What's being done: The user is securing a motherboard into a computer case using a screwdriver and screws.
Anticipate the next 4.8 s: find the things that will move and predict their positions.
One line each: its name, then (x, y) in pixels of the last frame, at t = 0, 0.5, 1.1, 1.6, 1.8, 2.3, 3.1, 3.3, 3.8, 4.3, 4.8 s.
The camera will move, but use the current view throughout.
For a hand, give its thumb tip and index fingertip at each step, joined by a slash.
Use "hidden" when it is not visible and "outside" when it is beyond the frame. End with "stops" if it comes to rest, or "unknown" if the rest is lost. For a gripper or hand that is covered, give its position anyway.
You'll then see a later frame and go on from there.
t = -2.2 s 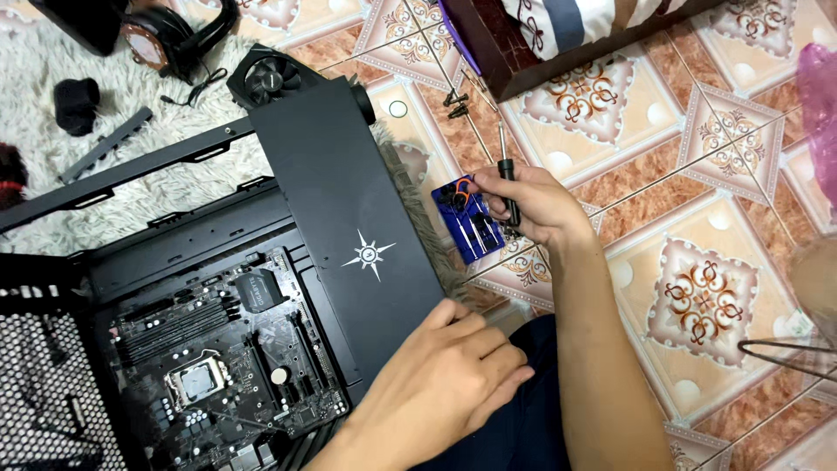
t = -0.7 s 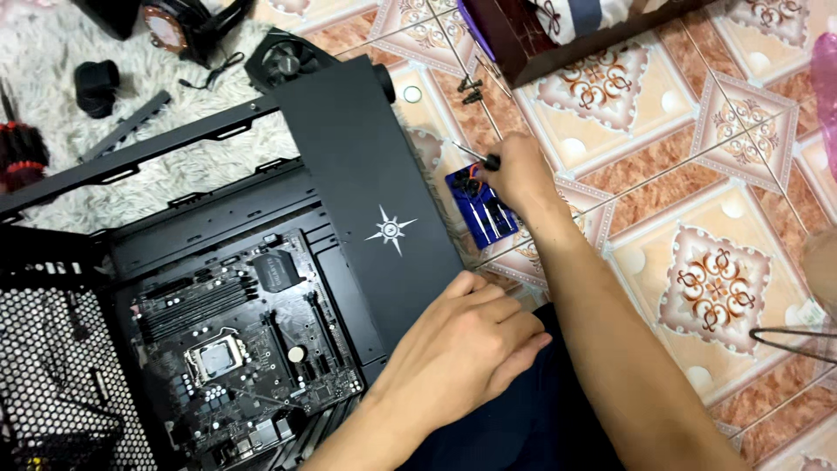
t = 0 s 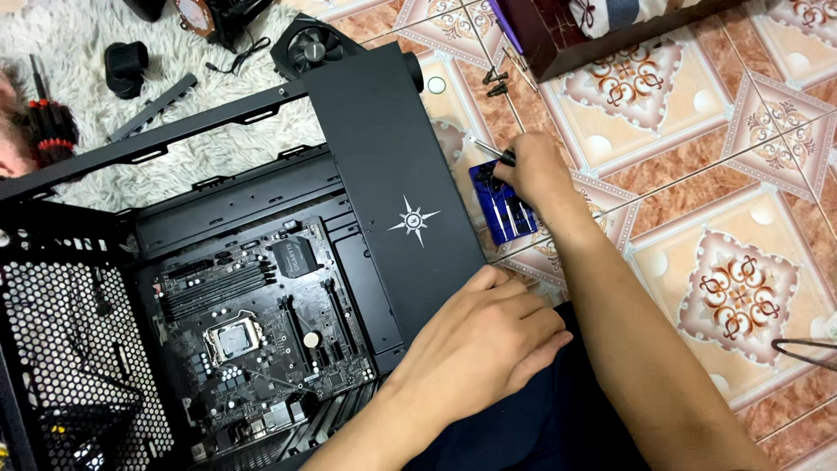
black-handled screwdriver: (505, 156) (588, 118) hidden hidden hidden (541, 140) (575, 120) (539, 145) (522, 152) (567, 123) (594, 103)
handful of small black screws: hidden (555, 153) (497, 133) (493, 126) (485, 130) (463, 138) (451, 143) (443, 143) (444, 141) (445, 140) (448, 150)
left hand: (571, 339)/(547, 340) (483, 167)/(501, 157) (481, 71)/(541, 66) (498, 84)/(525, 49) (505, 127)/(522, 53) (439, 49)/(512, 31) (415, 59)/(497, 24) (403, 57)/(480, 15) (405, 55)/(481, 16) (404, 56)/(488, 22) (410, 68)/(487, 23)
right hand: (495, 171)/(516, 172) (550, 129)/(552, 137) (512, 154)/(518, 154) (513, 155)/(514, 148) (520, 152)/(518, 142) (528, 148)/(522, 134) (533, 127)/(532, 117) (511, 165)/(513, 158) (512, 173)/(521, 154) (535, 120)/(538, 124) (526, 93)/(517, 78)

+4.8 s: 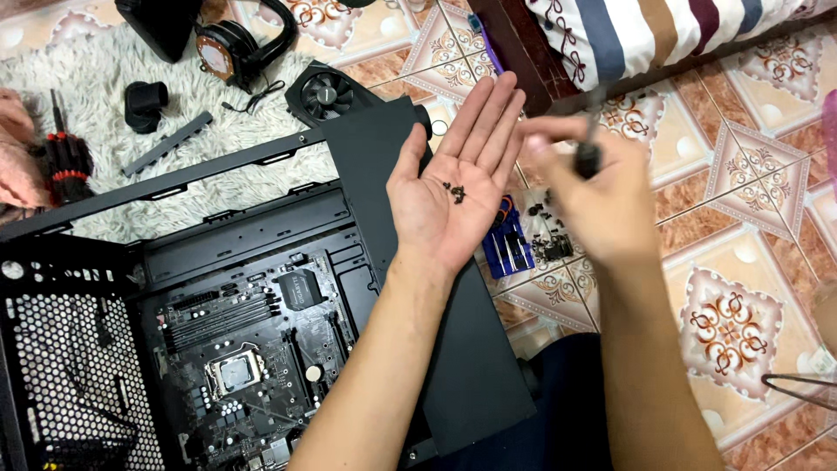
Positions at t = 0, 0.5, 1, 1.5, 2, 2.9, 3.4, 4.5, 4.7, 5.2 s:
black-handled screwdriver: (587, 156) (523, 190) (509, 195) (511, 202) (591, 190) (197, 301) (78, 281) (19, 286) outside (1, 303)
left hand: (422, 119)/(491, 84) (406, 115)/(470, 75) (407, 114)/(466, 77) (408, 118)/(465, 81) (536, 142)/(546, 135) (100, 340)/(113, 331) (111, 310)/(105, 303) (50, 317)/(50, 306) (49, 322)/(50, 313) (59, 323)/(57, 308)
right hand: (526, 145)/(518, 131) (505, 213)/(508, 199) (498, 210)/(503, 203) (495, 207)/(494, 194) (543, 159)/(530, 167) (178, 342)/(162, 262) (71, 311)/(62, 292) (1, 313)/(1, 298) outside outside

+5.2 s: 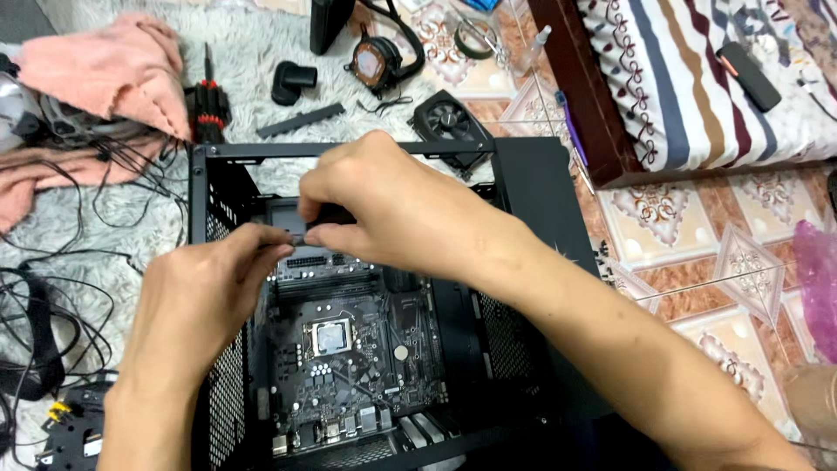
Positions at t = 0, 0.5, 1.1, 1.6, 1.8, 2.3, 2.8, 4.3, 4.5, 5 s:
black-handled screwdriver: (330, 220) (337, 197) (351, 204) (280, 234) (273, 235) (266, 241) (250, 256) (244, 259) stops
left hand: (284, 255)/(282, 241) (269, 241)/(269, 233) (185, 197)/(201, 189) outside/(1, 202) outside/(0, 204) outside outside/(1, 201) outside/(17, 214) outside/(10, 218) outside/(31, 210)
right hand: (315, 237)/(319, 229) (306, 210)/(312, 207) (327, 215)/(332, 212) (268, 249)/(273, 243) (261, 253)/(265, 247) (259, 259)/(264, 251) (260, 280)/(283, 261) (261, 265)/(255, 249) (244, 234)/(269, 247) (231, 263)/(251, 251)

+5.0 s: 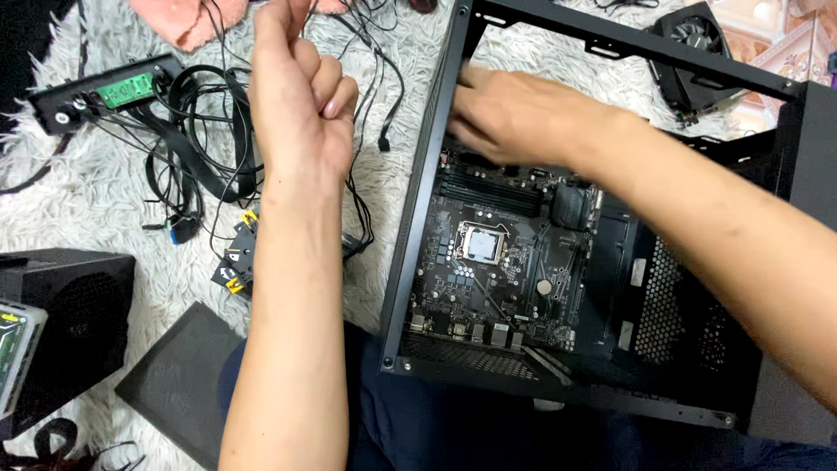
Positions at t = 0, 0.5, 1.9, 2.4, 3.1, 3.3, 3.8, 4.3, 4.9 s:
black-handled screwdriver: (452, 137) (459, 127) (459, 108) (679, 167) (648, 126) (648, 121) (654, 107) (640, 145) (648, 171)
left hand: outside (267, 34)/(294, 43) (339, 35)/outside outside/(436, 90) (582, 179)/(537, 173) (588, 177)/(568, 157) (568, 144)/(570, 128) (544, 128)/(537, 123) (552, 156)/(548, 150)
right hand: (446, 130)/(460, 126) (460, 138)/(449, 111) (474, 119)/(463, 119) (658, 207)/(643, 156) (558, 166)/(572, 150) (565, 155)/(580, 142) (611, 115)/(588, 117) (625, 149)/(623, 123) (632, 168)/(621, 153)

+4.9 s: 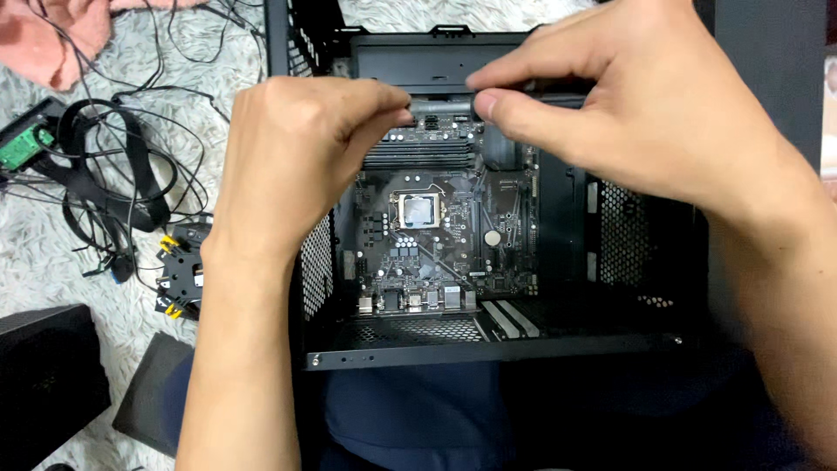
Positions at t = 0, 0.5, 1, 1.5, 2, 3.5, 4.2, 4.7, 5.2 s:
black-handled screwdriver: (504, 103) (565, 146) (596, 131) (577, 123) (641, 123) (559, 158) (550, 161) (551, 156) (549, 165)
left hand: (410, 111)/(402, 106) (439, 151)/(432, 160) (469, 160)/(464, 153) (470, 154)/(460, 143) (449, 146)/(440, 114) (402, 200)/(404, 195) (401, 199)/(401, 200) (404, 199)/(406, 201) (423, 161)/(418, 172)
right hand: (482, 105)/(473, 89) (536, 151)/(522, 141) (558, 146)/(559, 131) (557, 133)/(539, 128) (599, 143)/(598, 127) (561, 186)/(552, 152) (568, 174)/(577, 168) (568, 166)/(593, 160) (574, 177)/(586, 174)

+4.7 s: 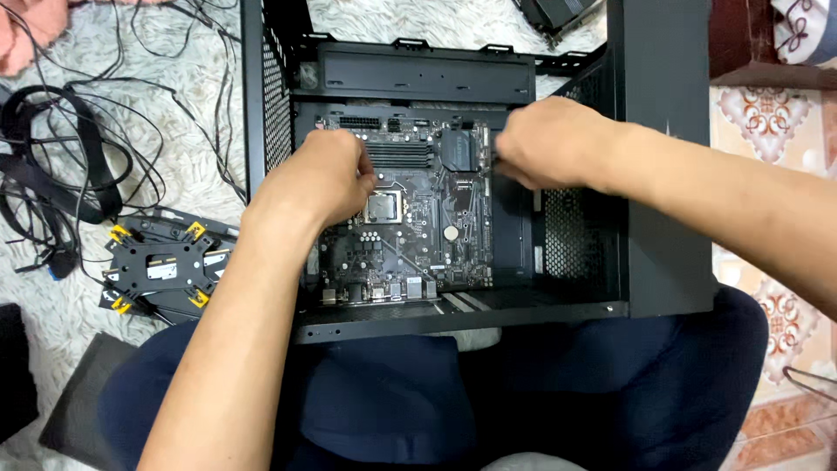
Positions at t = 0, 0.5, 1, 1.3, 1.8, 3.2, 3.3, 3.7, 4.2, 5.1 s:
black-handled screwdriver: (498, 157) (497, 164) (491, 167) (495, 154) (500, 162) (495, 164) (497, 159) (520, 143) (524, 126) (558, 106)
handful of small black screws: hidden hidden (256, 108) hidden hidden hidden hidden hidden hidden (398, 157)
left hand: (365, 187)/(367, 191) (383, 148)/(378, 161) (266, 49)/(280, 20) (237, 9)/outside (262, 4)/(268, 70) (310, 21)/(293, 102) (316, 19)/(290, 105) (360, 50)/(322, 120) (474, 96)/(442, 184) (441, 109)/(469, 119)
right hand: (513, 166)/(533, 160) (518, 175)/(528, 173) (510, 187)/(527, 187) (487, 173)/(515, 162) (508, 177)/(522, 168) (530, 189)/(537, 186) (497, 178)/(513, 177) (506, 153)/(516, 144) (471, 152)/(453, 129) (497, 136)/(496, 119)

